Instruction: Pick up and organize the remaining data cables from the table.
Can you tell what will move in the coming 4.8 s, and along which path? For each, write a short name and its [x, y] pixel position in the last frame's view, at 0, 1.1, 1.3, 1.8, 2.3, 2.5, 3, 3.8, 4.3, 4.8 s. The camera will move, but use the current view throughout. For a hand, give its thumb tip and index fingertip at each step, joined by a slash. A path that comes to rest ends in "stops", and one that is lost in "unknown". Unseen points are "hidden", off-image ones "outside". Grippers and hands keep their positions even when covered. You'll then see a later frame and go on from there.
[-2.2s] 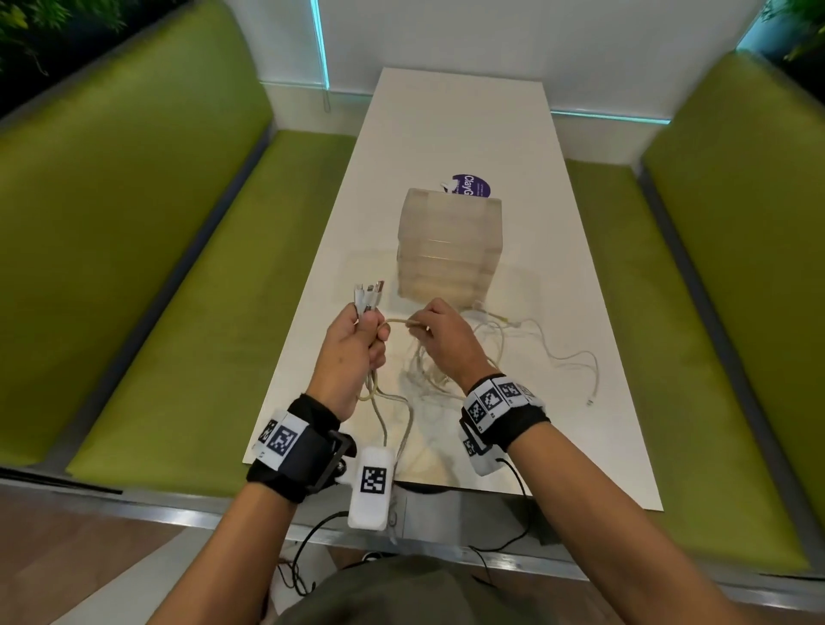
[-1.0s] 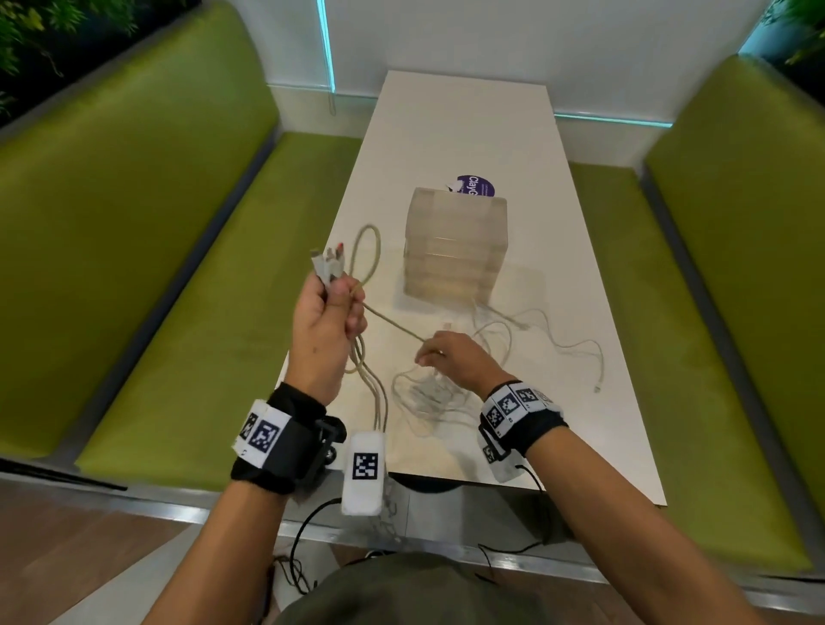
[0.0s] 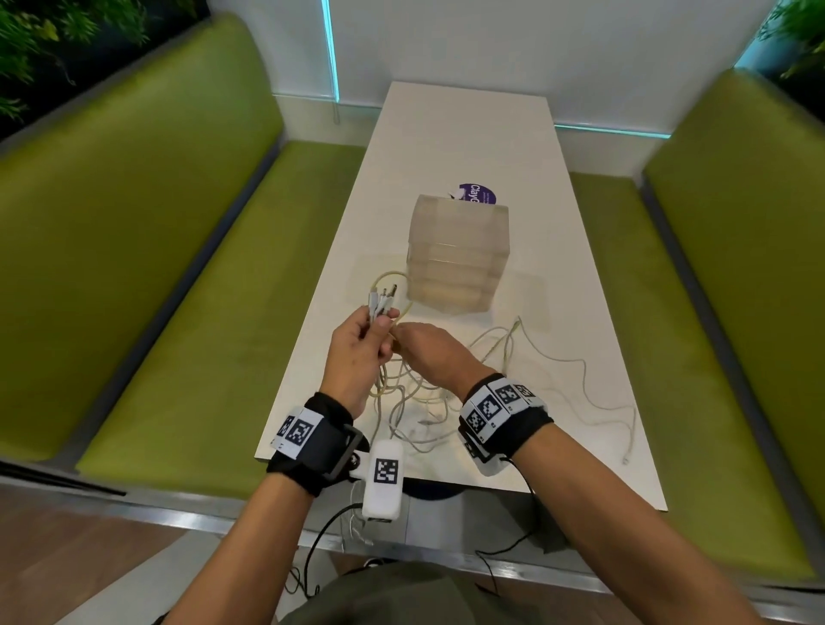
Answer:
bundle of data cables: [380, 311] [337, 280] [353, 280] [368, 285] [346, 270] [340, 273] [402, 292] [351, 294] [351, 300] [394, 331]
beige data cable: [400, 309] [369, 285] [384, 286] [397, 290] [390, 278] [380, 282] [417, 294] [378, 295] [379, 294] [410, 319]
left hand: [383, 316]/[397, 314] [344, 290]/[353, 282] [358, 291]/[369, 283] [373, 297]/[385, 290] [359, 282]/[368, 269] [351, 282]/[359, 270] [401, 295]/[409, 297] [350, 301]/[360, 309] [354, 306]/[364, 313] [394, 337]/[402, 346]
right hand: [388, 342]/[393, 350] [492, 314]/[487, 304] [549, 398]/[563, 380] [461, 326]/[463, 297] [445, 312]/[444, 314] [449, 308]/[447, 310] [420, 304]/[413, 300] [432, 308]/[423, 307] [437, 317]/[447, 300] [410, 339]/[427, 281]

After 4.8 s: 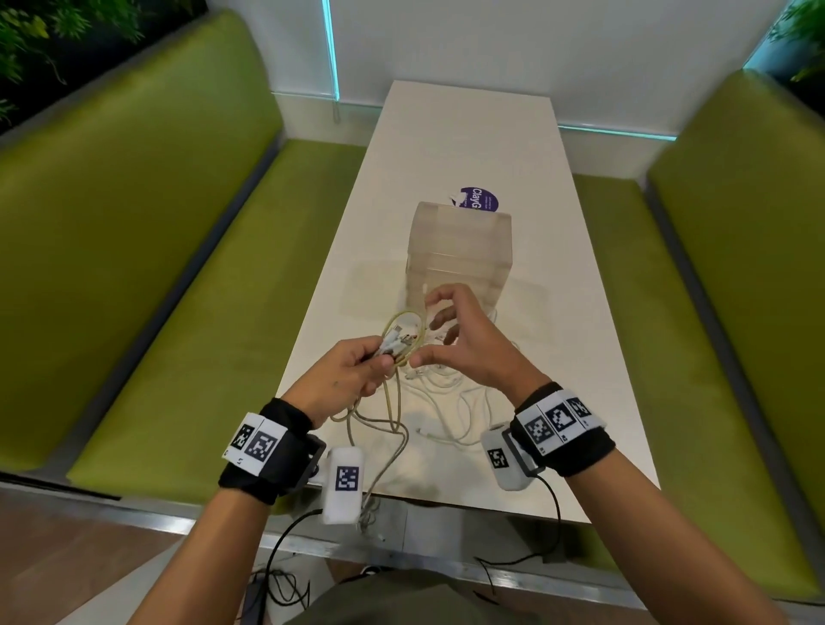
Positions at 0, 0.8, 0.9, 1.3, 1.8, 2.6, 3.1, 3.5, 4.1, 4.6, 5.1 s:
bundle of data cables: [391, 349] [396, 365] [385, 360] [364, 349] [365, 337] [372, 340] [409, 345] [380, 333] [373, 330] [401, 342] [354, 325]
beige data cable: [407, 338] [424, 399] [424, 398] [413, 457] [412, 496] hidden hidden hidden hidden hidden hidden
white data cable: hidden hidden hidden [477, 418] [477, 418] [460, 423] [462, 415] [452, 388] [476, 366] [471, 360] [453, 339]
left hand: [391, 356]/[399, 366] [401, 370]/[416, 367] [393, 363]/[404, 363] [369, 353]/[376, 361] [368, 342]/[375, 351] [375, 337]/[392, 345] [420, 345]/[425, 361] [386, 331]/[398, 348] [385, 324]/[395, 333] [415, 345]/[424, 354] [369, 328]/[378, 343]
right hand: [408, 358]/[426, 297] [436, 381]/[426, 361] [439, 381]/[432, 367] [448, 453]/[444, 449] [451, 523]/[435, 444] [456, 391]/[455, 391] [418, 372]/[416, 373] [412, 385]/[415, 397] [452, 342]/[451, 367] [436, 359]/[451, 374] [463, 347]/[458, 352]

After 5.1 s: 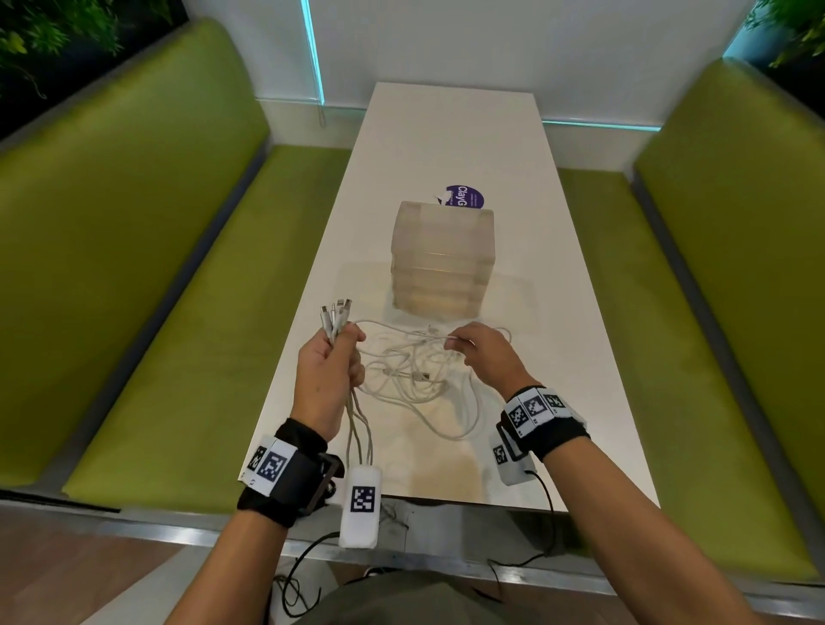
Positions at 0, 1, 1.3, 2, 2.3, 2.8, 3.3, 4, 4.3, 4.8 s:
bundle of data cables: [335, 327] [322, 323] [325, 332] [367, 352] [340, 352] [308, 349] [347, 352] [322, 340] [299, 341] [394, 404]
white data cable: [415, 335] [387, 344] [382, 360] [392, 367] [370, 371] [364, 363] [373, 371] [375, 349] [378, 343] [411, 448]
left hand: [351, 330]/[359, 344] [341, 333]/[338, 339] [347, 340]/[338, 347] [388, 354]/[374, 369] [363, 354]/[348, 368] [331, 347]/[310, 363] [370, 354]/[352, 372] [347, 341]/[340, 357] [325, 339]/[317, 356] [418, 428]/[411, 434]
right hand: [449, 345]/[445, 350] [439, 361]/[438, 368] [444, 349]/[431, 348] [403, 355]/[401, 353] [413, 363]/[416, 353] [476, 337]/[473, 334] [402, 359]/[394, 328] [432, 347]/[430, 348] [477, 327]/[472, 329] [416, 427]/[403, 426]

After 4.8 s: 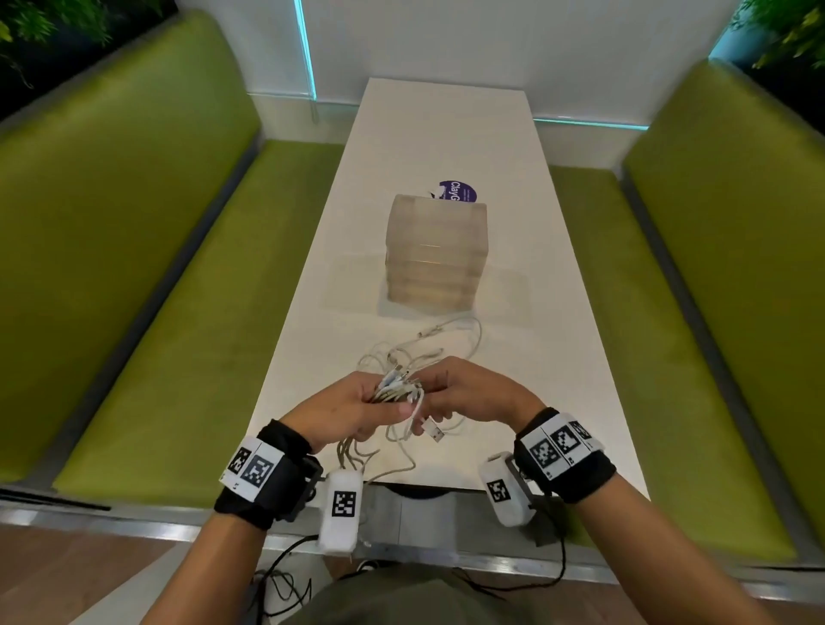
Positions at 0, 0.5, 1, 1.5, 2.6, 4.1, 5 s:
bundle of data cables: [391, 389] [350, 349] stops
white data cable: [416, 402] [421, 507] [412, 533] hidden hidden hidden hidden
white data cable: [441, 341] [441, 341] [441, 341] [441, 341] [407, 363] [433, 383] [379, 379]
left hand: [415, 412]/[408, 418] [368, 355]/[361, 362] [368, 352]/[358, 358] [363, 348]/[362, 357] [364, 348]/[358, 358] [366, 349]/[372, 366] [344, 335]/[368, 337]
right hand: [412, 412]/[399, 411] [436, 506]/[412, 500] [422, 511]/[390, 486] [444, 375]/[434, 362] [419, 391]/[427, 389] [455, 357]/[458, 359] [382, 375]/[375, 368]

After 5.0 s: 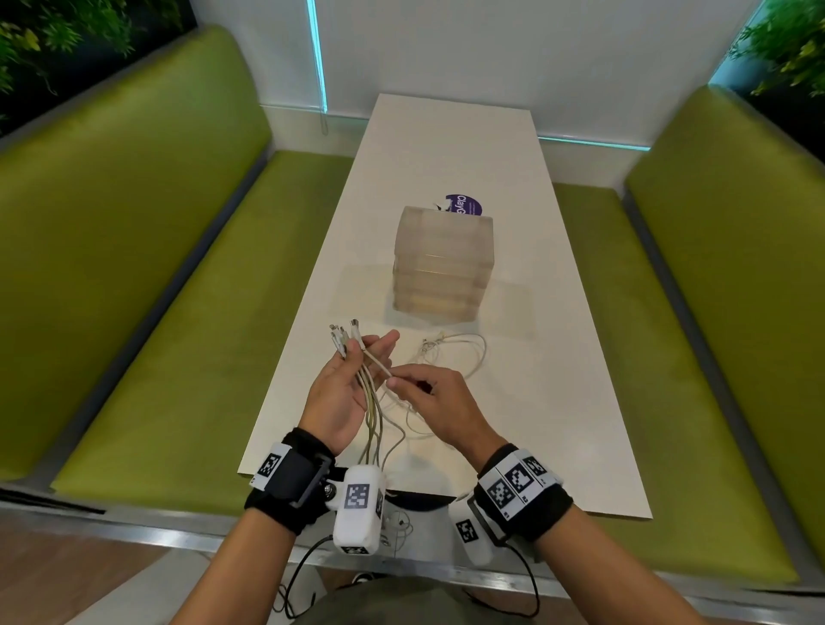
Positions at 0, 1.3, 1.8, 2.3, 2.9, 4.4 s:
bundle of data cables: [356, 354] [336, 337] [335, 327] [354, 348] [380, 348] [305, 292]
white data cable: [393, 380] [397, 330] [405, 345] [405, 374] [417, 376] [363, 308]
thin white data cable: hidden [436, 396] [436, 396] [462, 398] [457, 422] [453, 363]
left hand: [354, 339]/[377, 343] [352, 324]/[361, 340] [357, 321]/[362, 334] [371, 343]/[377, 356] [397, 343]/[401, 353] [334, 280]/[338, 304]
right hand: [389, 380]/[382, 373] [415, 336]/[412, 347] [428, 359]/[429, 368] [447, 345]/[432, 348] [408, 357]/[402, 360] [458, 339]/[464, 340]

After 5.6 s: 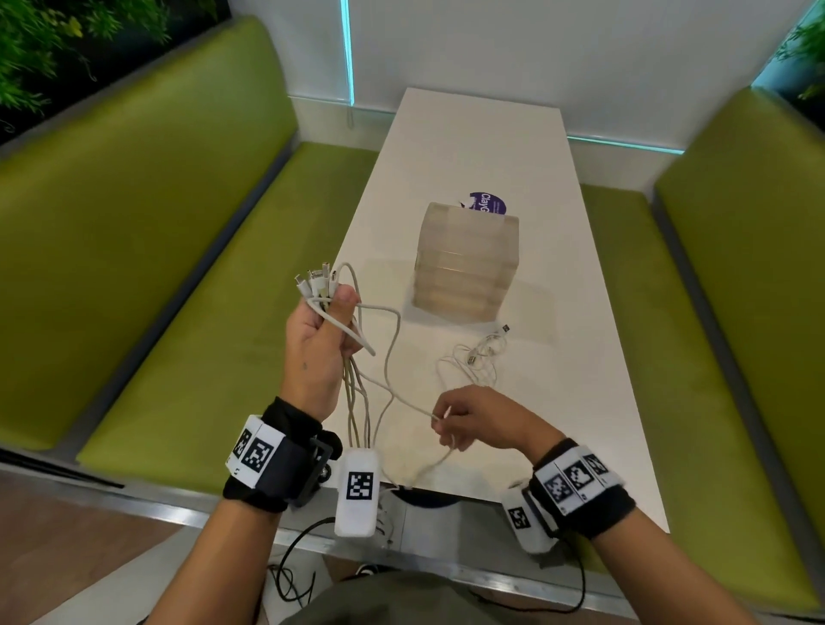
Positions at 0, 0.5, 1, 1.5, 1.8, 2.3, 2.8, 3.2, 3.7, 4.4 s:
bundle of data cables: [322, 294] [378, 335] [366, 349] [367, 345] [378, 345] [379, 346] [383, 341] [402, 343] [365, 343] [306, 316]
white data cable: [393, 380] [413, 397] [447, 402] [440, 424] [402, 454] hidden hidden hidden hidden hidden
thin white data cable: [474, 358] [474, 358] [474, 358] [474, 358] [474, 358] [475, 363] [482, 349] [473, 344] [417, 399] [424, 427]
short coiled white data cable: [473, 361] [473, 361] [473, 361] [473, 361] [473, 361] [473, 361] [456, 374] stops
left hand: [347, 285]/[357, 307] [403, 336]/[389, 353] [399, 358]/[394, 352] [386, 341]/[384, 363] [397, 343]/[395, 365] [399, 344]/[399, 364] [402, 339]/[402, 359] [420, 337]/[423, 360] [361, 319]/[384, 327] [310, 302]/[329, 304]
right hand: [437, 424]/[436, 430] [435, 394]/[438, 352] [451, 380]/[444, 343] [448, 450]/[450, 463] [447, 398]/[437, 388] [468, 390]/[489, 383] [492, 323]/[489, 331] [475, 301]/[464, 302] [423, 429]/[407, 417] [459, 489]/[449, 496]

